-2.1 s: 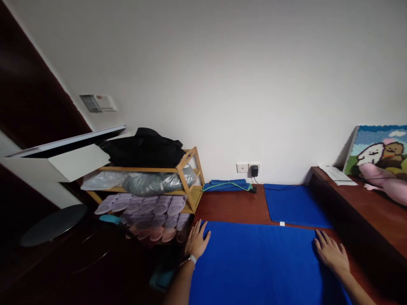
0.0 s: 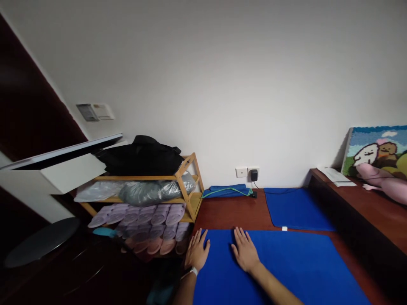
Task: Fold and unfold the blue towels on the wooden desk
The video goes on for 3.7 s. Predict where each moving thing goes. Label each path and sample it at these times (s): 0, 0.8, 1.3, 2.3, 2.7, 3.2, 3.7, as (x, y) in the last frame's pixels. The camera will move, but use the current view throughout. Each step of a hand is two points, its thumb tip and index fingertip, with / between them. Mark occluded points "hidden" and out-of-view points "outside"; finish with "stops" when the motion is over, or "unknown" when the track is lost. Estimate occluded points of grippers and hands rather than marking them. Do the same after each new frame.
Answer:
right hand: (231, 243)/(233, 230) (314, 243)/(317, 232) (320, 242)/(326, 235) (323, 244)/(322, 232) (317, 242)/(316, 231) (240, 248)/(242, 234) (319, 243)/(320, 233)

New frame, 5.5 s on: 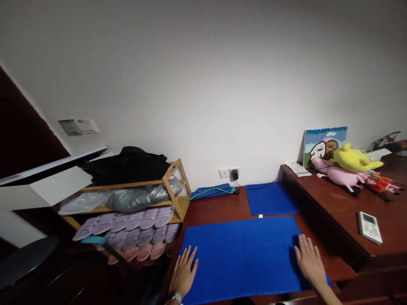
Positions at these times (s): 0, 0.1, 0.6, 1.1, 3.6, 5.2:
left hand: (196, 259)/(196, 246) (195, 259)/(196, 246) (195, 260)/(196, 247) (195, 260)/(196, 247) (195, 236)/(195, 227) (196, 237)/(195, 227)

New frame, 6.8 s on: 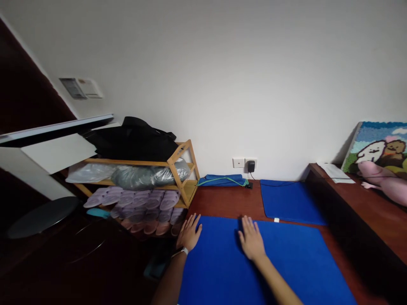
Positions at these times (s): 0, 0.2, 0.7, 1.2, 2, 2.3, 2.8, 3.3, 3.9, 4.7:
right hand: (242, 230)/(245, 218) (238, 233)/(242, 221) (310, 237)/(315, 228) (280, 229)/(284, 219) (304, 237)/(307, 226) (309, 237)/(312, 228) (244, 230)/(248, 217) (287, 236)/(290, 225) (288, 231)/(291, 221) (299, 235)/(303, 225)

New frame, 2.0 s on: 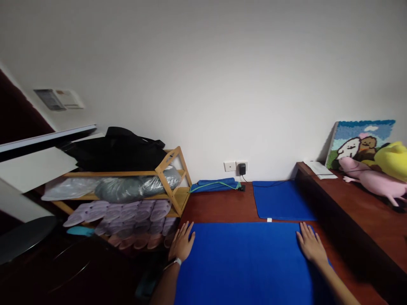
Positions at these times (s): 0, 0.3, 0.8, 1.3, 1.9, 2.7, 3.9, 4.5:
right hand: (296, 234)/(299, 224) (301, 235)/(304, 225) (238, 234)/(242, 221) (280, 236)/(283, 224) (281, 231)/(283, 220) (292, 233)/(295, 223) (295, 235)/(297, 224) (229, 253)/(232, 234)

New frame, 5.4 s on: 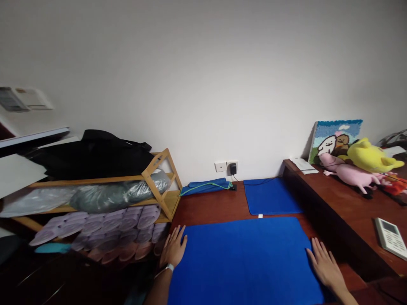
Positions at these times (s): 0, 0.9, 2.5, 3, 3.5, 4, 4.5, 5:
large blue towel: (245, 262) (245, 262) (225, 266) (209, 267) (207, 272) (202, 271) outside outside
left hand: (185, 236)/(184, 225) (234, 248)/(239, 245) outside unknown
right hand: (308, 253)/(308, 242) (296, 224)/(291, 217) (223, 206)/(222, 209) (178, 236)/(173, 237) (178, 232)/(175, 235) (243, 215)/(243, 212) (308, 259)/(301, 250) outside/(352, 298)

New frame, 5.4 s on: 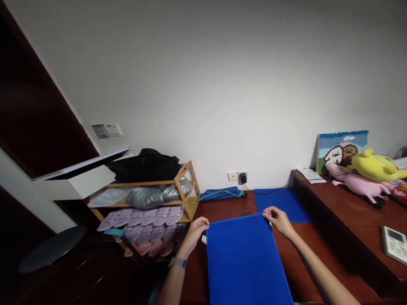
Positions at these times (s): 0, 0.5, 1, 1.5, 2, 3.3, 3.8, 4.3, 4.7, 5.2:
left hand: (208, 224)/(209, 224) (232, 252)/(236, 241) (230, 263)/(231, 253) (239, 263)/(236, 246) (238, 260)/(235, 244) (226, 236)/(224, 226) (256, 236)/(254, 225) (233, 234)/(228, 225) (225, 234)/(220, 225) (253, 239)/(251, 226)
right hand: (263, 211)/(263, 213) (247, 275)/(250, 258) (256, 249)/(255, 236) (263, 243)/(264, 232) (263, 237)/(265, 227) stops

